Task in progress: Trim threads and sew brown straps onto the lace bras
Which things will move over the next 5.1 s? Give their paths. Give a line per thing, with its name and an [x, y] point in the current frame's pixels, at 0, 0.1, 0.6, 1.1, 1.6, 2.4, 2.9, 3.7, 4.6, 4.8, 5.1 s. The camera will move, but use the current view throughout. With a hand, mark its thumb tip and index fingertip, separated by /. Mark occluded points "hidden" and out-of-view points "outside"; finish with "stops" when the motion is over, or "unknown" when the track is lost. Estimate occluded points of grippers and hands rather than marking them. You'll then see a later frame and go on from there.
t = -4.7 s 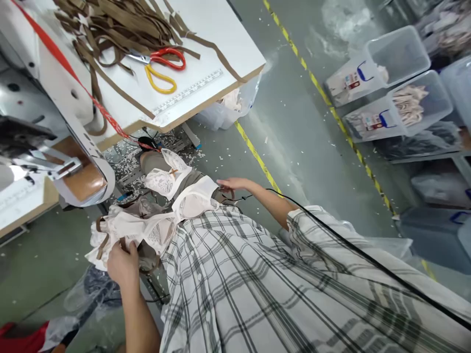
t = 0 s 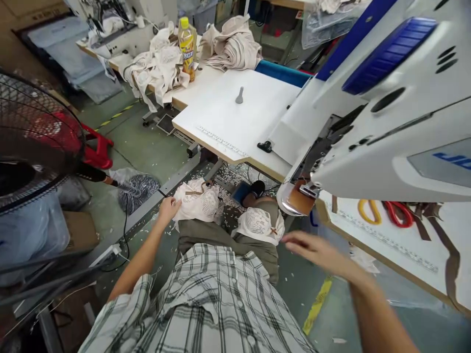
white lace bra with brown straps: [197, 201] [197, 201] [198, 202] [197, 202] [195, 202] [194, 211] [189, 209] [199, 216] [241, 221] [243, 211] [241, 220]
left hand: [179, 201]/[176, 199] [180, 201]/[177, 195] [183, 197]/[182, 197] [178, 203]/[177, 203] [176, 202]/[174, 202] [172, 203]/[171, 204] [166, 194]/[162, 194] [191, 191]/[187, 194] [239, 216]/[238, 203] [246, 219]/[243, 196] [242, 221]/[247, 219]
right hand: [287, 242]/[283, 243] [266, 249]/[263, 250] [224, 229]/[221, 229] unknown

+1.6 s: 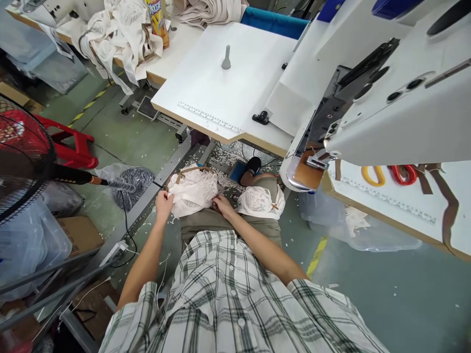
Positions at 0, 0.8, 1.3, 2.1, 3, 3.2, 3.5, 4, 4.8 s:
white lace bra with brown straps: [192, 192] [192, 202] [187, 201] [198, 207] [243, 207] [245, 196] [244, 206] [263, 206] [266, 196]
left hand: [172, 196]/[170, 196] [168, 197]/[167, 199] [159, 189]/[155, 189] [185, 183]/[181, 186] [241, 204]/[239, 189] [249, 206]/[243, 181] [245, 208]/[249, 205] [262, 200]/[254, 207] [265, 182]/[258, 183]
right hand: [210, 196]/[210, 195] [212, 194]/[213, 193] [214, 193]/[216, 186] [216, 205]/[217, 194] [252, 213]/[254, 198] [248, 208]/[246, 197] [249, 209]/[246, 209] [277, 203]/[274, 198] [311, 196]/[302, 200]

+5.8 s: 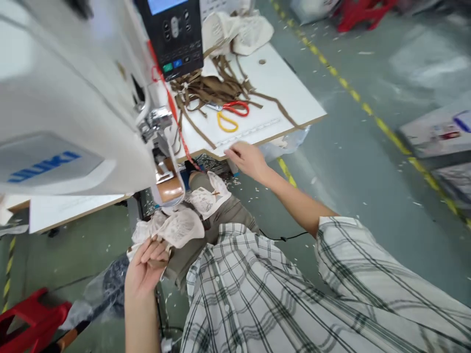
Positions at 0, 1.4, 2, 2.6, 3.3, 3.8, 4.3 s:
white lace bra with brown straps: [177, 227] [181, 236] [182, 234] [185, 232] [187, 233] stops
red and yellow handled scissors: [228, 114] [204, 231] [207, 229] [208, 227] [209, 230] stops
left hand: [154, 238]/[151, 238] [174, 234]/[176, 229] [176, 233]/[176, 227] [180, 231]/[180, 227] [178, 234]/[178, 233] stops
right hand: [226, 149]/[229, 154] [213, 246]/[190, 223] [211, 242]/[192, 220] [204, 235]/[193, 218] [206, 236]/[195, 220] stops

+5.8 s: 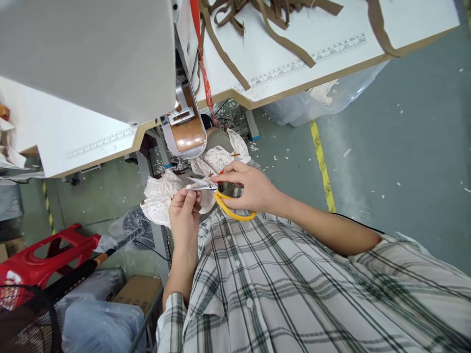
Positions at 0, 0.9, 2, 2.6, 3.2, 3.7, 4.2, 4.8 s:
white lace bra with brown straps: [202, 194] [178, 202] [193, 185] [200, 182] [199, 180] [199, 172] [197, 173] [201, 173]
red and yellow handled scissors: [222, 191] [276, 18] [281, 20] stops
thread snips on a red cord: [215, 121] [215, 121] [308, 129] [244, 175] [311, 149] [216, 190] [210, 188] [223, 178]
left hand: [195, 191]/[193, 191] [155, 208]/[159, 206] [176, 184]/[180, 187] [179, 184]/[186, 187] [177, 185]/[182, 185] [186, 183]/[190, 182] [189, 181]/[192, 180] [191, 183]/[195, 188]
right hand: [222, 198]/[212, 180] [271, 36]/outside [297, 115]/[292, 112] [244, 178]/[251, 172] [314, 145]/[317, 128] [212, 192]/[209, 191] [203, 189]/[195, 187] [214, 165]/[210, 164]

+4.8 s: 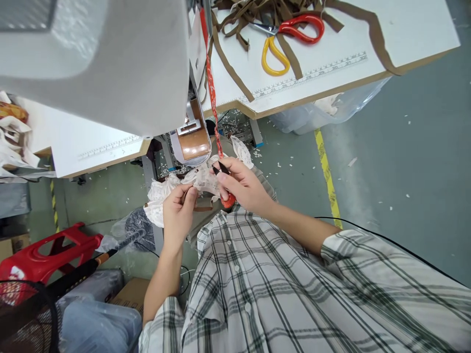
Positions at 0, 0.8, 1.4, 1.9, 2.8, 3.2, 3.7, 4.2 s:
white lace bra with brown straps: [205, 179] [216, 179] [238, 198] [230, 172] [193, 163] [198, 152] [200, 152] [202, 150]
thread snips on a red cord: [226, 184] [341, 108] hidden hidden hidden hidden hidden hidden
left hand: [195, 188]/[199, 193] [198, 188]/[201, 195] [224, 211]/[211, 228] [265, 189]/[262, 186] [177, 161]/[184, 148] [208, 167]/[199, 139] stops
right hand: [218, 173]/[214, 171] [344, 92]/[353, 93] [236, 217]/[209, 185] [264, 170]/[256, 174] [186, 107]/[191, 116] [186, 105]/[188, 113] [186, 105]/[189, 113] [186, 104]/[186, 110]

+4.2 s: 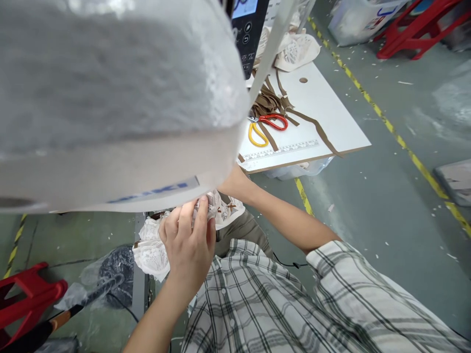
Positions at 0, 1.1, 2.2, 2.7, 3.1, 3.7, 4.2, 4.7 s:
white lace bra with brown straps: [209, 206] [197, 213] [199, 222] [192, 251] [192, 253] [191, 255] [190, 254] [193, 285]
left hand: [210, 220]/[207, 199] [194, 214]/[182, 203] [198, 224]/[183, 231] [186, 243]/[175, 260] [177, 244]/[174, 265] stops
right hand: [198, 169]/[198, 173] [197, 172]/[195, 173] [217, 197]/[213, 199] [221, 293]/[213, 281] [221, 293]/[211, 283] [222, 291]/[214, 282] [218, 292]/[209, 287] [214, 254]/[208, 288]

